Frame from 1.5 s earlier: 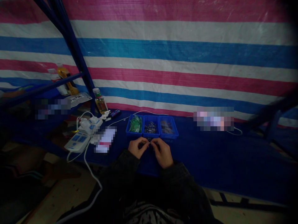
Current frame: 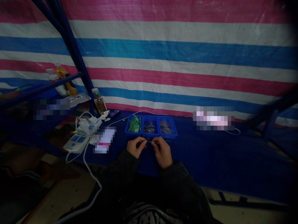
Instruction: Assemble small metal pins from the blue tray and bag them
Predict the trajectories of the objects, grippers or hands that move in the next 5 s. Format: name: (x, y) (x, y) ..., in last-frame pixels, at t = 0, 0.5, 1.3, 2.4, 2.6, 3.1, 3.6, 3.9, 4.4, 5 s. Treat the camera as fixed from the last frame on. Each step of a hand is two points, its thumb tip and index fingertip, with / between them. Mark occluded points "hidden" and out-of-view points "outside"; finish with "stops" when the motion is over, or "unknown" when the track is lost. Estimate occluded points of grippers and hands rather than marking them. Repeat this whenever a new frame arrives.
small metal pin: (149, 142) (149, 143) (149, 142) (149, 143) (149, 142) (149, 141) (154, 132) hidden hidden hidden
left hand: (147, 142)/(147, 143) (149, 145)/(150, 146) (147, 142)/(147, 144) (148, 143)/(149, 146) (148, 143)/(148, 145) (146, 141)/(145, 142) (142, 140)/(142, 139) (144, 144)/(144, 139) (144, 143)/(145, 140) (147, 143)/(148, 142)
right hand: (155, 143)/(152, 144) (152, 144)/(150, 146) (155, 143)/(152, 144) (153, 143)/(151, 145) (153, 142)/(152, 146) (154, 142)/(152, 144) (155, 134)/(156, 131) (154, 140)/(153, 139) (154, 142)/(153, 143) (153, 142)/(151, 143)

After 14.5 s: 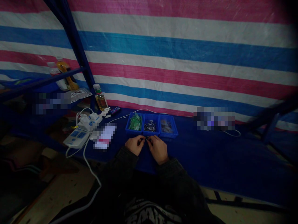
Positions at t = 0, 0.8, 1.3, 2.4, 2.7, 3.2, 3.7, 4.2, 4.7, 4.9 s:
left hand: (144, 141)/(145, 139) (148, 141)/(148, 144) stops
right hand: (149, 140)/(148, 141) (151, 141)/(149, 142) (151, 141)/(149, 142) (151, 141)/(149, 143) (151, 142)/(149, 143) (151, 142)/(149, 143) (152, 140)/(151, 145) (152, 139)/(152, 145) (152, 140)/(151, 143) (152, 141)/(151, 143)

